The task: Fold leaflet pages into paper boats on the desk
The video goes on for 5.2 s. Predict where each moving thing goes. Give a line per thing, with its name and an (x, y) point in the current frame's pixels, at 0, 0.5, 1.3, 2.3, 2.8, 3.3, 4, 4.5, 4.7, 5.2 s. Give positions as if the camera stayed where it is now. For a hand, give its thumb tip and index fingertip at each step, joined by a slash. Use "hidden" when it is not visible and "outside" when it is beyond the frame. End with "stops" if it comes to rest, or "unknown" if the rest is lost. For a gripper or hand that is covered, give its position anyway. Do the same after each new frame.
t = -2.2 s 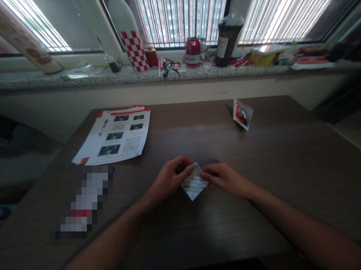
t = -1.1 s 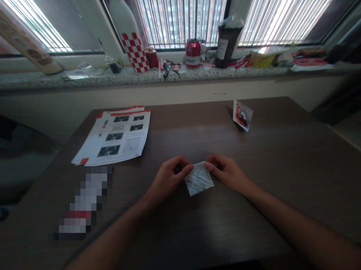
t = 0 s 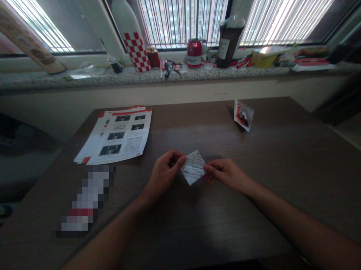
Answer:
white printed paper boat with red stripe: (193, 168) (193, 167) (195, 161) (202, 178) (202, 177) (197, 164) (196, 160) stops
left hand: (186, 157)/(185, 161) (186, 157)/(185, 161) (187, 158)/(187, 160) (198, 168)/(197, 173) (197, 166)/(196, 171) (184, 155)/(183, 158) (177, 159)/(181, 156) (179, 161)/(180, 162) (177, 158)/(177, 160) (178, 157)/(180, 156)
right hand: (203, 168)/(202, 176) (204, 166)/(204, 176) (203, 166)/(201, 168) (203, 166)/(206, 173) (205, 164)/(207, 171) (211, 155)/(210, 157) (216, 159)/(207, 157) (216, 158)/(211, 158) (217, 154)/(212, 154) (216, 153)/(213, 153)

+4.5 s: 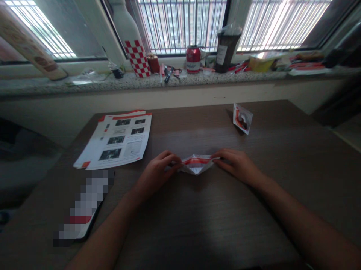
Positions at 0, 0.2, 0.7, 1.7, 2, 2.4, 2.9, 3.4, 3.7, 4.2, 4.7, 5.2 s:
left hand: (180, 165)/(181, 166) (177, 162)/(178, 164) (179, 161)/(180, 160) (182, 171)/(193, 163) (181, 169)/(195, 161) (185, 173)/(195, 162) (189, 178)/(195, 162) (188, 176)/(195, 165) (188, 177)/(195, 166) (188, 177)/(195, 166) (187, 173)/(193, 166) (187, 169)/(191, 165)
right hand: (216, 162)/(211, 161) (217, 158)/(212, 158) (216, 157)/(213, 156) (206, 168)/(200, 156) (202, 179)/(194, 158) (202, 181)/(195, 159) (202, 178)/(195, 158) (203, 178)/(195, 158) (202, 178)/(196, 157) (205, 173)/(200, 152) (208, 168)/(205, 150) (207, 164)/(203, 160)

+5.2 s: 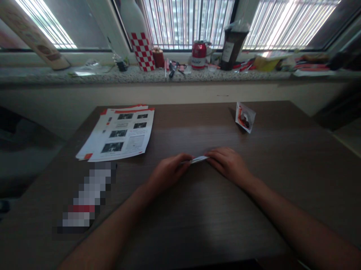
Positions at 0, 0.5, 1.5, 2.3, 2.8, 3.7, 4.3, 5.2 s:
white printed paper boat with red stripe: (199, 159) (199, 163) (200, 164) (196, 166) (200, 165) (201, 164) (202, 161) (200, 158)
left hand: (189, 165)/(193, 161) (191, 161)/(192, 160) (192, 161)/(190, 164) (189, 161)/(190, 160) (199, 176)/(202, 160) (199, 180)/(199, 161) (199, 179)/(200, 161) (195, 173)/(198, 160)
right hand: (209, 160)/(204, 157) (211, 163)/(207, 161) (210, 164)/(206, 164) (204, 167)/(198, 160) (203, 170)/(196, 155) (200, 173)/(197, 154) (204, 169)/(203, 150) (208, 167)/(202, 153)

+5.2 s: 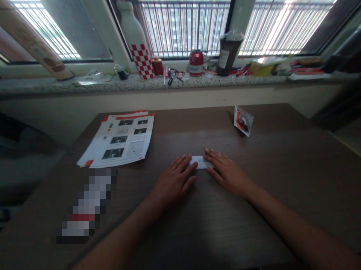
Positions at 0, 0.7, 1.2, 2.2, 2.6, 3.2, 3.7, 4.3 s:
white printed paper boat with red stripe: (200, 162) (200, 167) (199, 166) (198, 168) (197, 164) (199, 172) (200, 172) (198, 168)
left hand: (195, 178)/(198, 164) (190, 171)/(194, 165) (186, 166)/(189, 163) (188, 165)/(188, 156) (193, 165)/(191, 162) (197, 167)/(194, 164) stops
right hand: (208, 171)/(202, 157) (206, 173)/(202, 160) (208, 170)/(205, 165) (203, 174)/(200, 164) (202, 173)/(197, 161) (200, 176)/(196, 163) (202, 173)/(198, 160) (201, 178)/(199, 160)

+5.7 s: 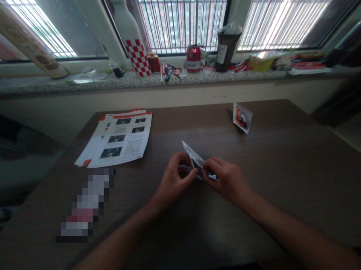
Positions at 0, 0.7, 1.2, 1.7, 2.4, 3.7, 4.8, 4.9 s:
white printed paper boat with red stripe: (197, 162) (197, 162) (198, 163) (196, 162) (200, 166) (198, 168) (193, 154) (193, 156)
left hand: (197, 170)/(191, 164) (198, 171)/(193, 165) (197, 173)/(192, 166) (197, 171)/(191, 163) (196, 170)/(189, 163) (193, 168)/(186, 162) (174, 155)/(165, 136) (172, 154)/(167, 138)
right hand: (203, 172)/(204, 172) (203, 171)/(202, 166) (204, 169)/(204, 165) (200, 169)/(202, 156) (205, 163)/(204, 163) (204, 164)/(201, 167) (211, 166)/(210, 164) (213, 165)/(209, 163)

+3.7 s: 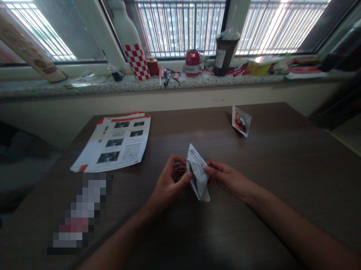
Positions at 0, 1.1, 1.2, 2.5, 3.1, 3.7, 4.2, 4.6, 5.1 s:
white printed paper boat with red stripe: (198, 173) (193, 159) (192, 160) (195, 158) (199, 160) (199, 156) (202, 158) (200, 159) (199, 159)
paper boat with red and black picture: (241, 121) (241, 121) (241, 121) (241, 121) (233, 123) (205, 140) (200, 143) stops
left hand: (192, 173)/(185, 167) (173, 160)/(164, 141) (171, 159)/(166, 143) (174, 161)/(177, 161) (177, 163)/(180, 163) (175, 162)/(176, 162) (175, 166)/(176, 166) (176, 165)/(178, 165) (175, 163)/(178, 159)
right hand: (204, 169)/(201, 172) (211, 171)/(210, 169) (213, 170)/(209, 168) (239, 141)/(240, 132) (245, 138)/(242, 136) (228, 150)/(223, 148) (231, 158)/(224, 152) (223, 163)/(220, 156) (224, 162)/(220, 155)

